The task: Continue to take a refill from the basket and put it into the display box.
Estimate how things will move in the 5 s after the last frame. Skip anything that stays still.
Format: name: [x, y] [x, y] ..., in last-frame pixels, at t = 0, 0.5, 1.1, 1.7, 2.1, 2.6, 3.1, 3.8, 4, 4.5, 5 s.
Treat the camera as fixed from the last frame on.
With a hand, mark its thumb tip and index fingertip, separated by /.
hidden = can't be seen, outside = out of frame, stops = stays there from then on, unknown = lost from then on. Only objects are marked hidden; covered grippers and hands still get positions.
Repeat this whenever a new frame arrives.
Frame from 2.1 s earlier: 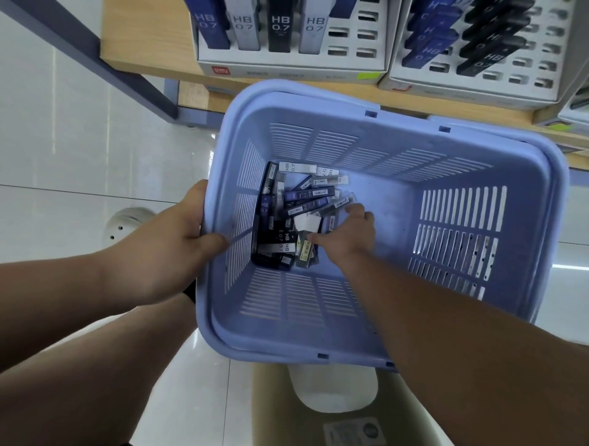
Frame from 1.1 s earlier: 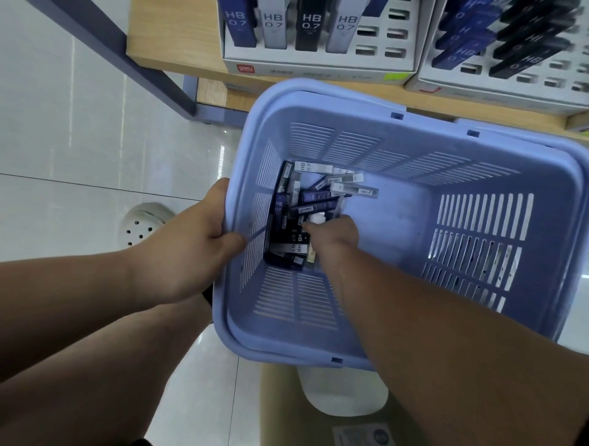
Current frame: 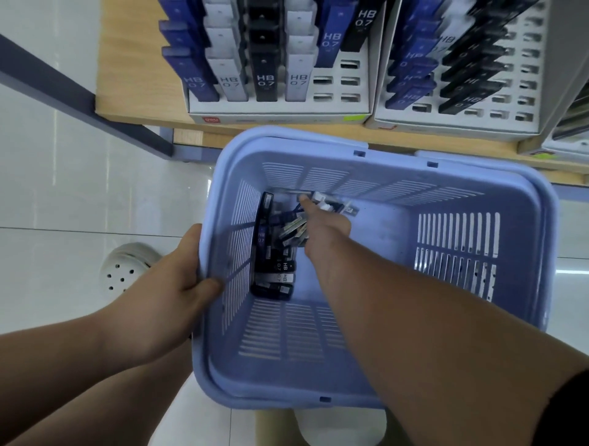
blue plastic basket: [370, 271] [371, 268] [372, 276] [344, 273] stops
bunch of refill cases: [299, 227] [299, 227] [341, 245] [394, 266] [397, 264] [398, 270] [395, 271] [399, 273] [398, 276] [414, 309] hidden
left hand: [217, 277]/[235, 237] [217, 280]/[232, 237] [228, 259]/[212, 218] [309, 239]/[298, 243] [298, 243]/[261, 241] [302, 251]/[261, 252] [311, 257]/[269, 246] [292, 256]/[283, 251] [299, 253]/[291, 250] [382, 334]/[373, 319] unknown
right hand: [303, 196]/[311, 212] [276, 214]/[302, 222] [318, 235]/[326, 234] [370, 263]/[374, 256] [374, 259]/[380, 255] [375, 262]/[382, 257] [371, 264]/[377, 259] [376, 266]/[383, 261] [374, 270]/[382, 267] [381, 284]/[390, 287] outside

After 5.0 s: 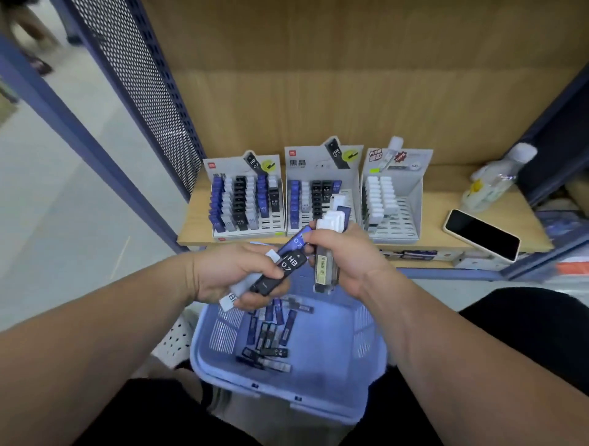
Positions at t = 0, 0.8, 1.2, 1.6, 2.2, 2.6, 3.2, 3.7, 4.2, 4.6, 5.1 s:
bunch of refill cases: [329, 246] [284, 187] [318, 186] [361, 168] [369, 159] [390, 161] [407, 175] [408, 173] [404, 168] [376, 166] [365, 179]
blue HB refill case: [294, 242] [263, 197] [294, 197] [338, 176] [342, 175] [345, 176] [341, 183] stops
black HB refill case: [280, 272] [193, 176] [211, 180] [266, 194] [333, 157] [330, 159] [337, 171] [339, 176] [341, 152] [350, 174] [344, 195]
light grey HB refill case: [258, 271] [181, 189] [200, 194] [255, 198] [321, 161] [318, 167] [326, 175] [327, 179] [326, 156] [335, 174] [323, 176]
light grey HB refill case: [237, 294] [179, 213] [194, 221] [253, 228] [317, 195] hidden hidden hidden hidden [331, 208] hidden
left hand: [286, 278]/[282, 290] [200, 177]/[201, 182] [217, 180]/[218, 185] [270, 195]/[270, 195] [345, 163]/[345, 161] [337, 170]/[337, 168] [338, 177]/[331, 168] [334, 181]/[334, 171] [344, 161]/[340, 158] [360, 178]/[356, 178] [344, 187]/[348, 175]
right hand: [303, 240]/[309, 230] [273, 193]/[279, 187] [305, 190]/[313, 186] [347, 173]/[355, 167] [347, 166]/[349, 157] [368, 162]/[375, 155] [387, 177]/[389, 168] [386, 172]/[389, 161] [382, 166]/[387, 160] [351, 167]/[357, 156] [346, 187]/[344, 173]

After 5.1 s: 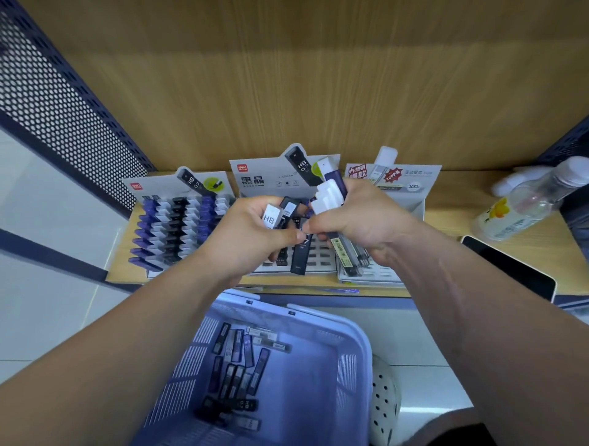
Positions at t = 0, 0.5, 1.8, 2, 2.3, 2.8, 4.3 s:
bunch of refill cases: [336, 219] [368, 208] [371, 204] [368, 203] [349, 206] [353, 203] [378, 204]
black HB refill case: [301, 248] [284, 220] [297, 225] [296, 223] hidden hidden hidden
black HB refill case: [286, 211] [273, 191] [293, 188] [296, 188] [300, 223] [302, 214] [291, 230]
light grey HB refill case: [271, 217] [263, 196] [288, 216] [284, 193] [286, 220] [264, 234] [281, 212]
left hand: [303, 232]/[308, 217] [283, 200]/[282, 201] [295, 222]/[290, 217] [306, 196]/[300, 199] [318, 228]/[321, 234] [294, 225]/[301, 226] [291, 217]/[289, 214]
right hand: [306, 232]/[306, 208] [330, 202]/[342, 189] [334, 200]/[347, 185] [331, 199]/[346, 184] [311, 208]/[323, 191] [315, 199]/[332, 182] [341, 191]/[353, 179]

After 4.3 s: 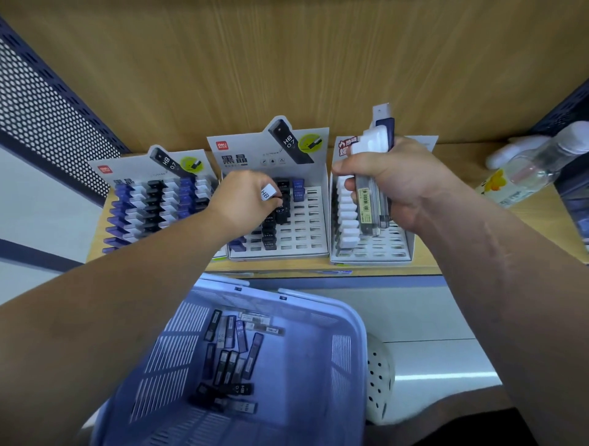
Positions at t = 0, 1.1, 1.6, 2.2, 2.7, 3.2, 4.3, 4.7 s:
bunch of refill cases: [372, 179] [371, 178] [359, 184] [267, 219] [314, 203] [313, 201] [309, 238] [285, 238]
light grey HB refill case: [268, 192] [281, 200] [261, 181] [203, 243] [215, 216] [245, 224] hidden hidden
light grey HB refill case: hidden hidden hidden [175, 279] [164, 252] hidden [238, 226] [245, 209]
left hand: [278, 197]/[276, 195] [287, 207]/[278, 208] [285, 174]/[274, 195] [228, 204]/[223, 220] [228, 190]/[223, 196] [245, 213]/[243, 215] [238, 210]/[257, 174] [240, 178]/[253, 173]
right hand: [332, 166]/[344, 153] [330, 173]/[344, 156] [319, 182]/[334, 166] [224, 226]/[233, 201] [273, 198]/[282, 181] [274, 197]/[285, 178] [266, 234]/[275, 216] [245, 230]/[249, 213]

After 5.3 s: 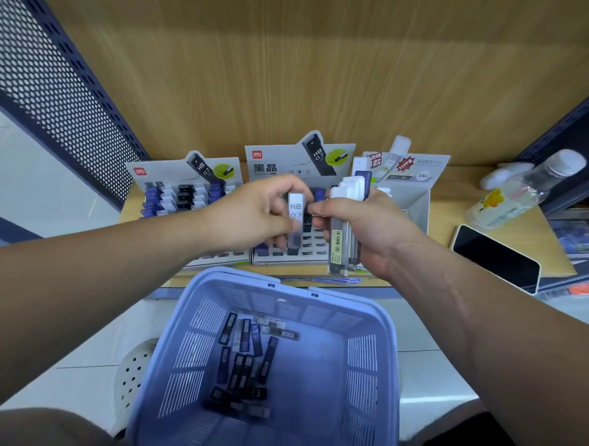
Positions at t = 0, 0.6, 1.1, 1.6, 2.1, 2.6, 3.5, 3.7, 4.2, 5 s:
bunch of refill cases: [346, 221] [371, 225] [374, 222] [369, 222] [382, 218] [439, 261] [487, 254] [489, 253] [488, 252] [479, 250]
light grey HB refill case: [295, 221] [278, 236] stops
clear white-capped refill case: hidden hidden hidden hidden hidden [423, 272] [403, 241] [403, 239] [396, 244] hidden
blue HB refill case: hidden hidden hidden hidden hidden hidden [472, 268] [476, 266] [473, 264] [461, 260]
left hand: [297, 225]/[311, 205] [274, 227]/[270, 228] [267, 228]/[265, 232] [271, 229]/[268, 236] [368, 234]/[356, 217] [422, 294]/[427, 234] [398, 221]/[401, 218] [391, 225]/[391, 223] [389, 229]/[388, 227] [437, 238]/[418, 243]
right hand: [312, 209]/[317, 197] [339, 210]/[349, 198] [342, 211]/[350, 200] [336, 207]/[345, 199] [353, 184]/[361, 190] [400, 235]/[392, 236] [451, 227]/[461, 230] [455, 225]/[464, 229] [456, 224]/[459, 226] [470, 201]/[461, 220]

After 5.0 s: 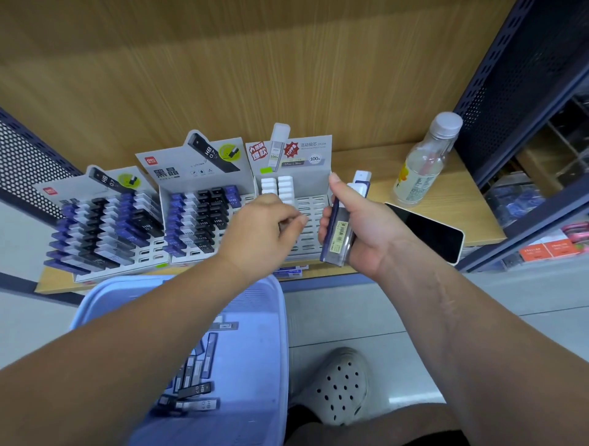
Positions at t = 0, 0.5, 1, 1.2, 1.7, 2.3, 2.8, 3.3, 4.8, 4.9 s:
bunch of refill cases: [343, 223] [339, 223] [334, 231] [342, 228] [359, 218] [356, 218] [345, 212] [239, 228] [188, 224] [190, 223]
clear white-capped refill case: hidden [323, 236] [304, 242] [293, 229] [287, 232] [289, 235] [289, 222] stops
blue HB refill case: [328, 235] [326, 244] [324, 253] [329, 244] [344, 233] [342, 232] [330, 226] [221, 246] [103, 232] [110, 236]
left hand: [305, 217]/[300, 224] [324, 253]/[330, 223] [308, 227]/[310, 202] [294, 215]/[288, 195] [282, 228]/[285, 218] [279, 231]/[284, 222] [292, 231]/[288, 231] [218, 248]/[216, 229] [97, 221]/[98, 214] [105, 226]/[105, 221]
right hand: [324, 175]/[324, 196] [305, 188]/[303, 198] [292, 209]/[292, 206] [306, 194]/[312, 208] [329, 184]/[340, 200] [326, 184]/[337, 199] [321, 177]/[323, 191] [211, 188]/[212, 208] [158, 211]/[167, 217] [162, 210]/[169, 215]

